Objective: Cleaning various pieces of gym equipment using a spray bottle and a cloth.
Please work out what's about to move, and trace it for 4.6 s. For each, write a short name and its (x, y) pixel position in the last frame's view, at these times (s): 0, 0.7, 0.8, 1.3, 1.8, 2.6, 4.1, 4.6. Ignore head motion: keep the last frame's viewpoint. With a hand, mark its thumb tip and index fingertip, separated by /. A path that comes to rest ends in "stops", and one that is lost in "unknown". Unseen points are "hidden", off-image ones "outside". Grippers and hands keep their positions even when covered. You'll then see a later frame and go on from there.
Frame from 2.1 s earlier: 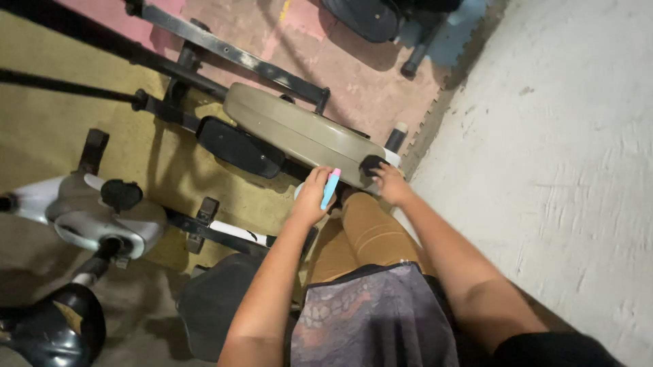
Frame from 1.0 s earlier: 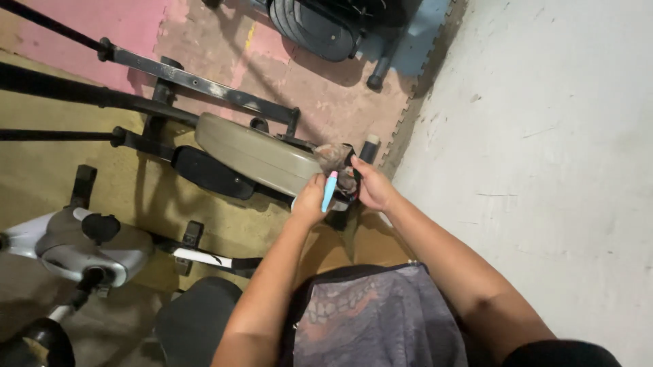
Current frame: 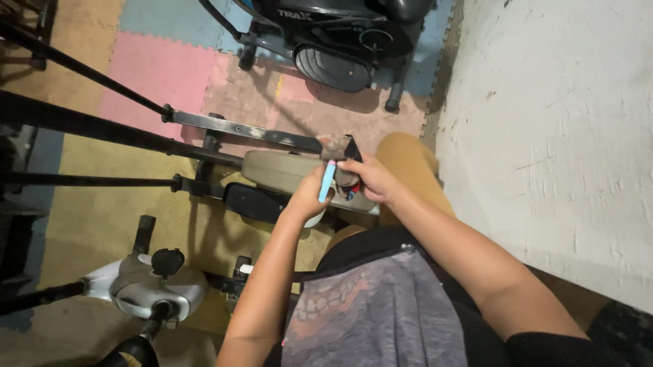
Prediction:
spray bottle with blue and pink trigger head: (325, 183) (323, 106) (331, 91) (364, 40) (394, 7) (402, 10) (381, 17) (386, 23)
black and brown cleaning cloth: (341, 157) (332, 78) (338, 53) (379, 2) outside outside outside outside
left hand: (332, 189)/(329, 165) (327, 108)/(324, 92) (337, 93)/(329, 79) (366, 46)/(361, 28) (399, 13)/outside (404, 15)/outside (387, 22)/(381, 6) (395, 26)/(386, 11)
right hand: (342, 163)/(336, 156) (338, 89)/(330, 84) (344, 64)/(334, 58) (385, 1)/(377, 6) outside outside outside outside

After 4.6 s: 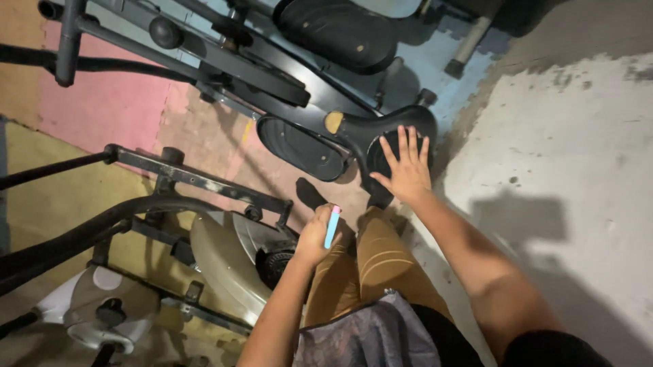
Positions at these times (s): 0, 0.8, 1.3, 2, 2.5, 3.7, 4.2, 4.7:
spray bottle with blue and pink trigger head: (331, 227) (338, 224) (323, 226) (286, 223) (319, 222) (354, 229) (289, 213) (265, 190)
black and brown cleaning cloth: (396, 151) (415, 116) (400, 186) (370, 137) (384, 144) (373, 181) (306, 137) (332, 131)
left hand: (340, 233)/(335, 209) (346, 232)/(344, 204) (329, 232)/(334, 208) (291, 228)/(292, 202) (328, 228)/(324, 201) (358, 236)/(353, 215) (295, 220)/(289, 196) (271, 195)/(269, 174)
right hand: (373, 174)/(382, 136) (400, 118)/(412, 102) (406, 177)/(414, 184) (384, 137)/(377, 128) (364, 174)/(378, 130) (381, 176)/(375, 174) (316, 153)/(300, 132) (329, 150)/(348, 124)

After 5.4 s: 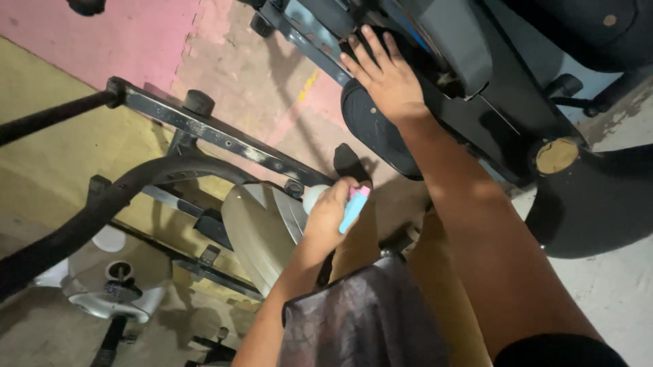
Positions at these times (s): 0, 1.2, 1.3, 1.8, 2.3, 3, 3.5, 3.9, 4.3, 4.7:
spray bottle with blue and pink trigger head: (350, 209) (440, 188) (429, 179) (379, 148) (420, 171) (521, 228) (511, 266) (485, 272) (480, 273) (425, 261)
black and brown cleaning cloth: (372, 49) (492, 54) (485, 46) outside (482, 60) (520, 120) (591, 184) (597, 157) (620, 212) (564, 239)
left hand: (357, 209)/(356, 184) (445, 197)/(453, 162) (435, 187)/(444, 152) (385, 153)/(390, 121) (426, 173)/(433, 143) (527, 236)/(532, 203) (517, 274)/(526, 244) (489, 279)/(498, 252) (485, 278)/(487, 254) (435, 261)/(422, 244)
right hand: (368, 77)/(342, 52) (485, 68)/(516, 39) (485, 52)/(509, 23) outside (485, 45)/(483, 36) (548, 127)/(524, 116) (546, 209)/(607, 157) (589, 159)/(597, 143) (589, 223)/(643, 199) (555, 250)/(571, 222)

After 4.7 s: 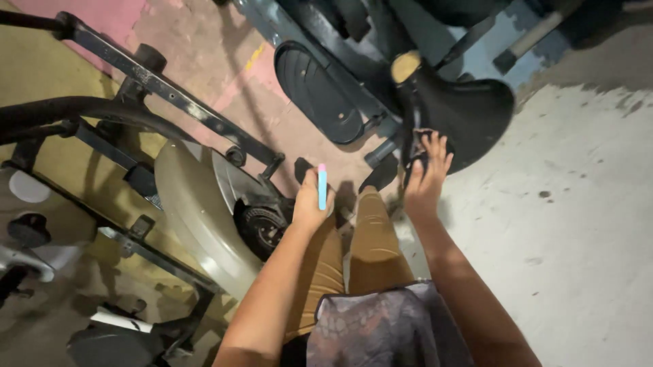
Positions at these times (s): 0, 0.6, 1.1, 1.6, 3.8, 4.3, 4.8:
spray bottle with blue and pink trigger head: (321, 189) (302, 170) (304, 170) (298, 161) (284, 160) (300, 167) (308, 166)
black and brown cleaning cloth: (419, 151) (356, 163) (356, 137) (313, 83) hidden (334, 137) (340, 113)
left hand: (330, 189)/(319, 172) (301, 174)/(292, 166) (307, 169)/(299, 162) (302, 160)/(294, 154) (289, 162)/(283, 148) (304, 168)/(298, 152) (312, 166)/(308, 153)
right hand: (414, 162)/(424, 136) (356, 168)/(362, 156) (355, 136)/(354, 140) (317, 96)/(308, 76) (288, 82)/(283, 71) (343, 145)/(331, 138) (345, 121)/(343, 115)

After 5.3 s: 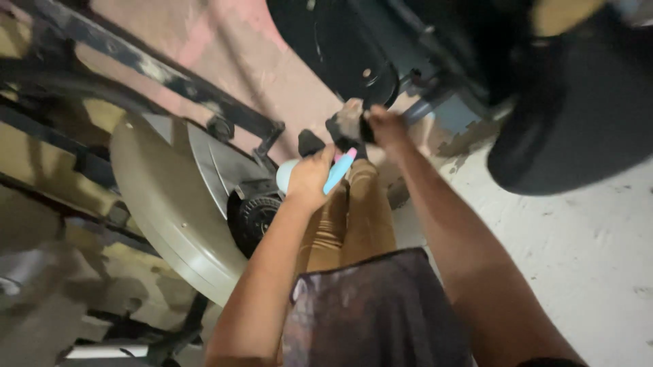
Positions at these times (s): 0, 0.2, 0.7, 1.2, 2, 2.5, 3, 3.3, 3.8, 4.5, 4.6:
spray bottle with blue and pink trigger head: (334, 172) (335, 195) (371, 268) (434, 290) (486, 251) (524, 225) (620, 144) outside outside outside outside
black and brown cleaning cloth: (355, 122) (364, 158) (417, 264) (528, 286) (620, 284) (646, 224) outside outside outside outside outside
left hand: (337, 177)/(336, 158) (341, 200)/(336, 177) (376, 276)/(376, 251) (440, 297)/(446, 275) (490, 264)/(496, 237) (523, 240)/(529, 211) (625, 160)/(600, 137) outside outside outside outside
right hand: (369, 123)/(366, 122) (372, 159)/(363, 158) (452, 267)/(434, 246) (533, 314)/(537, 259) outside/(632, 261) outside outside outside outside outside outside

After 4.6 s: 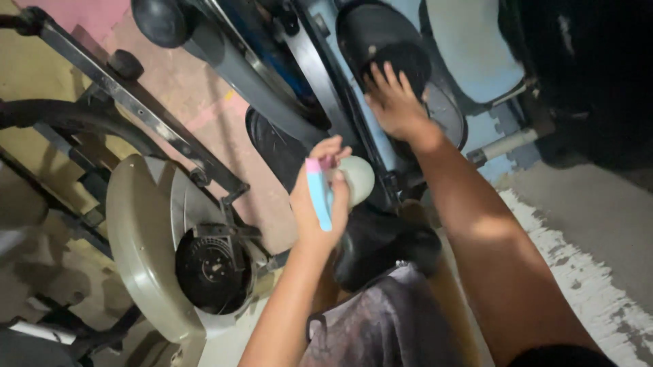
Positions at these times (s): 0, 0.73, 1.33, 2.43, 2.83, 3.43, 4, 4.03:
spray bottle with blue and pink trigger head: (332, 188) (334, 169) (336, 172) (339, 172) (342, 172) (343, 171) (322, 180) (321, 182)
black and brown cleaning cloth: (398, 65) (389, 41) (423, 50) (378, 48) (362, 48) (416, 140) (454, 132) (445, 144)
left hand: (341, 172)/(337, 147) (345, 162)/(337, 141) (345, 162)/(336, 143) (347, 164)/(341, 144) (349, 163)/(343, 143) (350, 158)/(342, 139) (334, 172)/(325, 147) (334, 173)/(324, 149)
right hand: (371, 98)/(369, 78) (367, 71)/(352, 51) (402, 70)/(391, 42) (377, 34)/(366, 11) (367, 55)/(354, 30) (422, 144)/(410, 140) (474, 130)/(462, 119) (466, 137)/(450, 124)

